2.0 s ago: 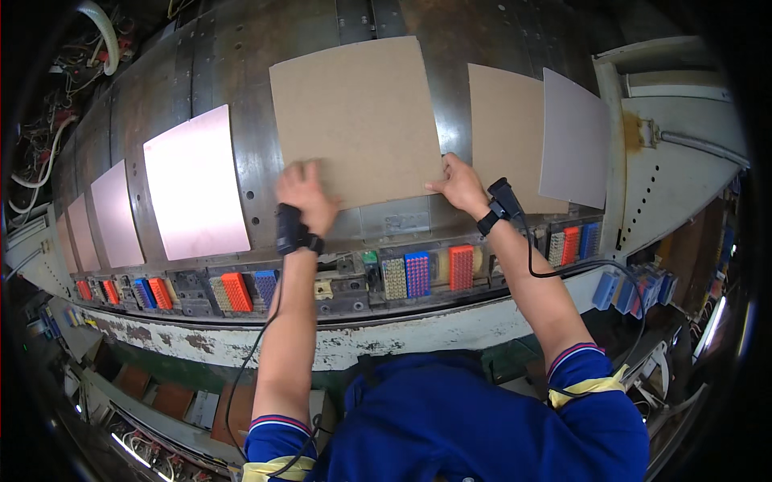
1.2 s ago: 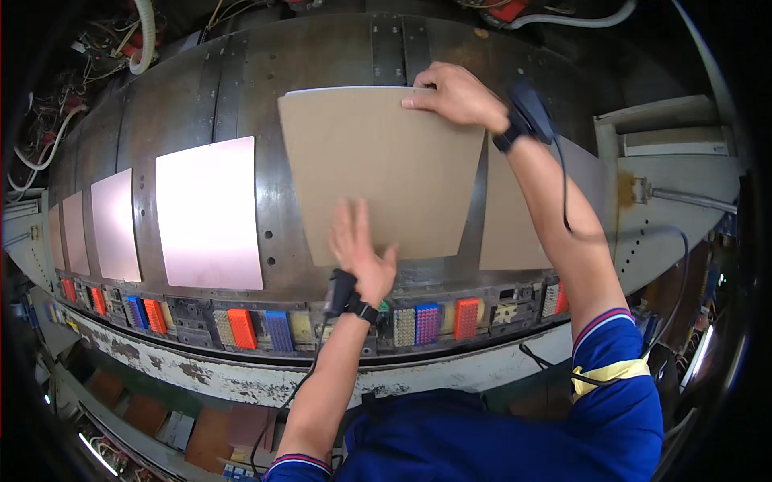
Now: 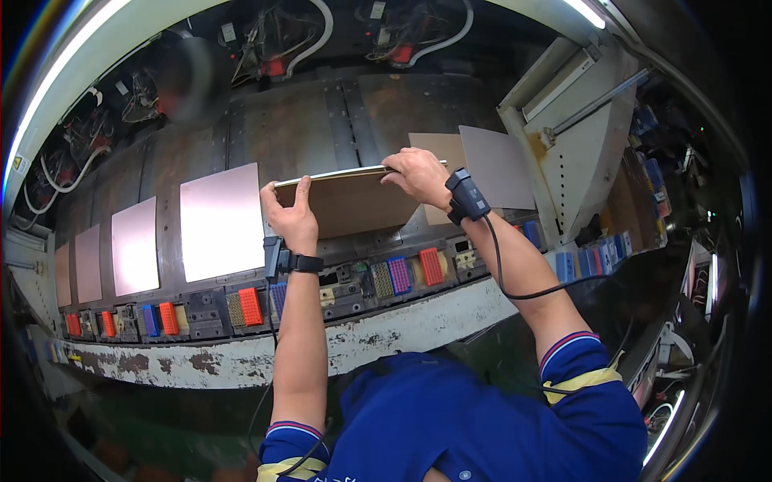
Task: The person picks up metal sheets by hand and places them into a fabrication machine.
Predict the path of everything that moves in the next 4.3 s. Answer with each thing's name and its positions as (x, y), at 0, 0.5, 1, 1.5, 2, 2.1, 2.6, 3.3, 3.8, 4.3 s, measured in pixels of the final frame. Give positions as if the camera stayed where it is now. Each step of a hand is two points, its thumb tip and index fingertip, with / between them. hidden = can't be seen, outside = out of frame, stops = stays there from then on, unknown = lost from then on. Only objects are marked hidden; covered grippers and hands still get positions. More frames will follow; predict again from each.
copper sheet stack with brown backing board: (352, 202) (349, 216) (385, 271) (362, 219) (352, 198) (353, 198) (346, 194) stops
brown backing board: (439, 152) (439, 152) (439, 152) (439, 152) (439, 152) (439, 152) (439, 152) (461, 167) (487, 142) (429, 131)
copper sheet: (497, 167) (497, 167) (497, 167) (497, 167) (497, 167) (497, 167) (497, 167) (493, 175) (489, 173) (501, 143)
left hand: (302, 178)/(281, 184) (298, 196)/(285, 200) (351, 321)/(349, 300) (317, 264)/(318, 262) (332, 254)/(308, 247) (333, 255)/(310, 248) (390, 221)/(371, 203) (426, 215)/(413, 217) (446, 186)/(446, 188) (378, 187)/(374, 185)
right hand: (386, 179)/(388, 168) (390, 196)/(397, 192) (442, 303)/(442, 293) (411, 239)/(408, 239) (404, 236)/(413, 225) (403, 236)/(413, 229) (344, 177)/(352, 155) (514, 188)/(524, 187) (513, 176)/(520, 185) (517, 164)/(513, 163)

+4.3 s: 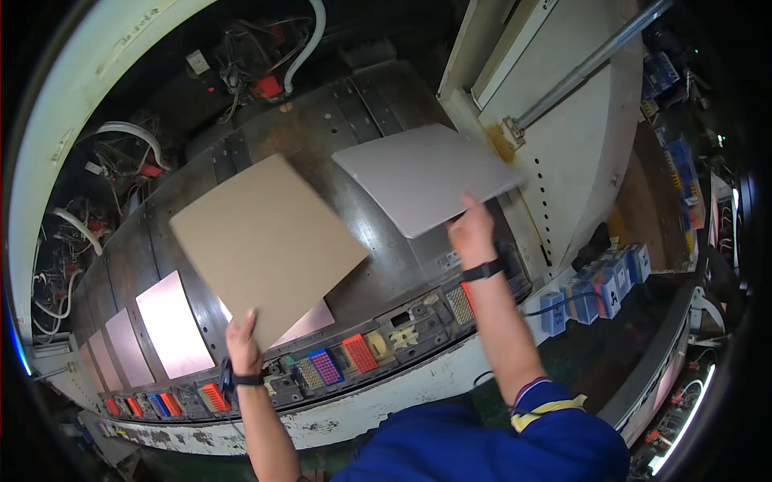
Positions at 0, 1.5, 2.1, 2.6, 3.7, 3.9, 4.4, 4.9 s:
brown backing board: (268, 243) (410, 203) (411, 199) (406, 201) (459, 290) (462, 302) hidden hidden
copper sheet: (426, 176) hidden hidden hidden (452, 264) (450, 281) (461, 264) (409, 211)
left hand: (252, 312)/(254, 302) (382, 276)/(361, 274) (411, 267)/(391, 238) (434, 264)/(411, 230) (390, 275)/(374, 285) (354, 305)/(350, 295) (433, 323)/(436, 307) (388, 277)/(381, 284)
right hand: (465, 192)/(463, 185) (465, 242)/(471, 232) (468, 242)/(476, 232) (399, 157)/(401, 139) (489, 245)/(490, 236) (499, 268)/(501, 261) (523, 261)/(531, 253) (473, 227)/(477, 230)

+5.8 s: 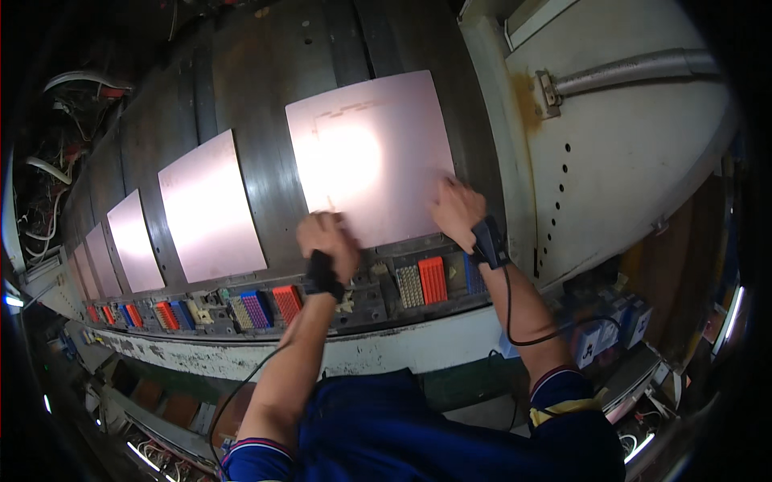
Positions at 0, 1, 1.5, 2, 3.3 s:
copper sheet: (370, 160) (364, 184) stops
left hand: (356, 233)/(337, 219) (371, 249)/(365, 260) (293, 395)/(298, 387) (244, 405)/(245, 404) (47, 284)/(42, 281)
right hand: (432, 200)/(445, 182) (390, 208)/(392, 178) (253, 353)/(261, 348) (192, 381)/(193, 377) (107, 325)/(107, 321)

